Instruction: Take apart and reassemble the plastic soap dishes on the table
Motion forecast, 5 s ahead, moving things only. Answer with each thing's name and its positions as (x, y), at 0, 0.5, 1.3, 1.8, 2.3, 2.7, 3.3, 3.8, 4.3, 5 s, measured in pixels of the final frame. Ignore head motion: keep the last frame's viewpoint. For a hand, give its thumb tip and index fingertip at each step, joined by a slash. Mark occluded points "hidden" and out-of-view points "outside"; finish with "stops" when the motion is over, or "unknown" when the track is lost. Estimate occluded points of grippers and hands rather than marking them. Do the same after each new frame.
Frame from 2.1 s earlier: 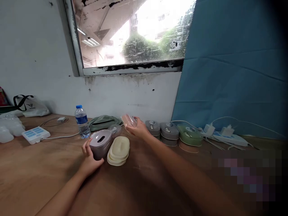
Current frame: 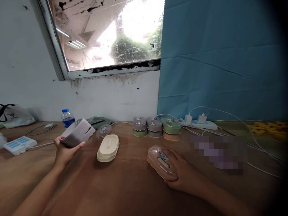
stack of gray slotted soap dish shells: (78, 133) (124, 119) (123, 125) (122, 124) stops
pink slotted soap dish shell: (162, 163) (163, 163) (164, 165) (164, 165) (170, 168) (160, 172) (160, 172) (160, 171) (160, 171) (160, 177)
clear soap dish lid with sticker: (163, 158) (163, 158) (164, 160) (164, 160) (165, 161) (159, 156) (105, 124) (106, 127) (107, 128) (104, 130)
cream soap dish tray: hidden hidden hidden hidden hidden hidden (159, 186) (159, 185) (159, 185) (159, 192)
left hand: (84, 141)/(66, 136) (128, 126)/(117, 118) (128, 133)/(119, 123) (127, 134)/(118, 122) (156, 173)/(165, 147) (162, 174)/(160, 149) (109, 124)/(98, 122) (110, 127)/(102, 127) (112, 128)/(102, 126) (153, 204)/(159, 170)
right hand: (169, 178)/(161, 150) (172, 180)/(162, 150) (176, 187)/(163, 152) (173, 186)/(163, 151) (176, 190)/(170, 150) (172, 194)/(166, 150) (176, 197)/(163, 158) (176, 196)/(166, 156) (176, 197)/(166, 157) (170, 205)/(163, 160)

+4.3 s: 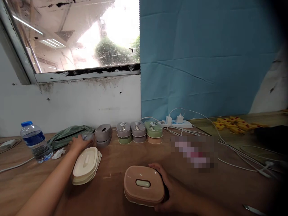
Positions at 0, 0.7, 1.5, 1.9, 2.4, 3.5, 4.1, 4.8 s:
pink slotted soap dish shell: (144, 185) (143, 195) (135, 180) (130, 174) (123, 171) (76, 153) (94, 122) (103, 128)
cream soap dish tray: (143, 203) (142, 213) (135, 189) (131, 184) (129, 181) (131, 182) (127, 183) (129, 190)
left hand: (92, 139)/(81, 137) outside/(142, 186) (134, 193)/(127, 179) (128, 183)/(124, 178) (126, 179)/(122, 175) (84, 156)/(72, 154) (99, 124)/(92, 126) (108, 128)/(101, 128)
right hand: (161, 215)/(150, 166) outside/(146, 171) (143, 180)/(145, 162) (138, 173)/(137, 165) (139, 174)/(139, 171) (138, 175)/(140, 162) (133, 175)/(135, 163) (136, 178)/(137, 165)

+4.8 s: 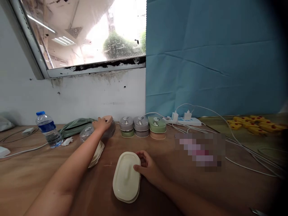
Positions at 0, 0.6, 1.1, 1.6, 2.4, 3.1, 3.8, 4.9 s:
pink slotted soap dish shell: (106, 121) (90, 116) (64, 152) (57, 158) stops
clear soap dish lid with sticker: (87, 133) (87, 133) (87, 133) (87, 133) (91, 128) (88, 132) stops
cream soap dish tray: (127, 176) (127, 175) (127, 173) (127, 175) (128, 174) (132, 167) (91, 147) (90, 146)
left hand: (112, 121)/(105, 120) (96, 116)/(89, 117) (75, 145)/(65, 142) (113, 129)/(106, 122) (104, 124)/(98, 120) (88, 132)/(85, 128) (91, 153)/(87, 144) (90, 157)/(86, 148)
right hand: (134, 167)/(136, 155) (134, 168)/(135, 156) (133, 165)/(134, 154) (135, 167)/(136, 155) (134, 165)/(135, 154) (131, 151)/(131, 149) (97, 138)/(96, 138) (94, 146)/(94, 141)

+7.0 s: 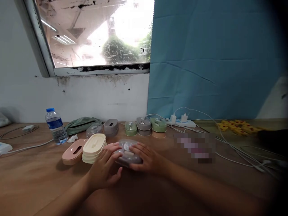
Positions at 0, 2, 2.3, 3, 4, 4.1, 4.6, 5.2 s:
gray slotted soap dish shell: (128, 155) (142, 172) (142, 172) (141, 174) (141, 156) (140, 158) (148, 147) (143, 168)
clear soap dish lid with sticker: (127, 149) (97, 126) (96, 127) (94, 128) stops
cream soap dish tray: hidden (144, 186) (144, 186) hidden (137, 165) (137, 167) (139, 164) (140, 165)
left hand: (118, 168)/(124, 155) (101, 129)/(92, 124) unknown
right hand: (134, 166)/(128, 160) (159, 166)/(156, 153) (159, 166)/(156, 154) (150, 192)/(142, 159) (147, 167)/(145, 151) (147, 169)/(145, 153) (155, 154)/(154, 145) (154, 189)/(150, 154)

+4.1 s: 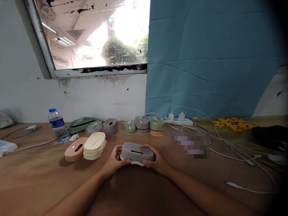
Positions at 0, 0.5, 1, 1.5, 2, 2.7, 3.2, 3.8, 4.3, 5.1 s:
gray slotted soap dish shell: (137, 153) (144, 143) (139, 161) (73, 128) (75, 135) (77, 143) (77, 143) (77, 143) (77, 143) (75, 145)
left hand: (129, 159)/(124, 147) (133, 173)/(125, 148) (134, 181)/(131, 150) (80, 132)/(65, 129) unknown
right hand: (143, 163)/(142, 149) (151, 149)/(150, 141) (149, 179)/(146, 149) (144, 173)/(139, 148) (143, 171)/(138, 154) (147, 169)/(140, 153) (147, 170)/(140, 153) (147, 170)/(139, 153) (147, 171)/(139, 153) (144, 168)/(139, 153)

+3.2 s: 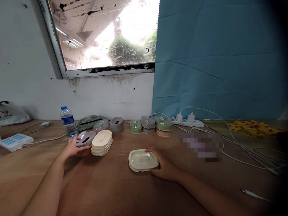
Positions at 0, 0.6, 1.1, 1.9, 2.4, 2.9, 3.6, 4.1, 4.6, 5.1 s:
cream soap dish tray: (143, 160) (143, 160) (143, 160) (145, 164) (145, 164) (141, 162) (144, 162) (148, 164) (116, 133) (103, 137)
right hand: (153, 170)/(146, 153) (153, 170)/(146, 153) (153, 171)/(146, 152) (150, 168)/(146, 152) (152, 170)/(145, 153) (153, 170)/(147, 151) (150, 171)/(147, 148) (156, 173)/(153, 148) (156, 158)/(153, 149) (156, 156)/(153, 150)

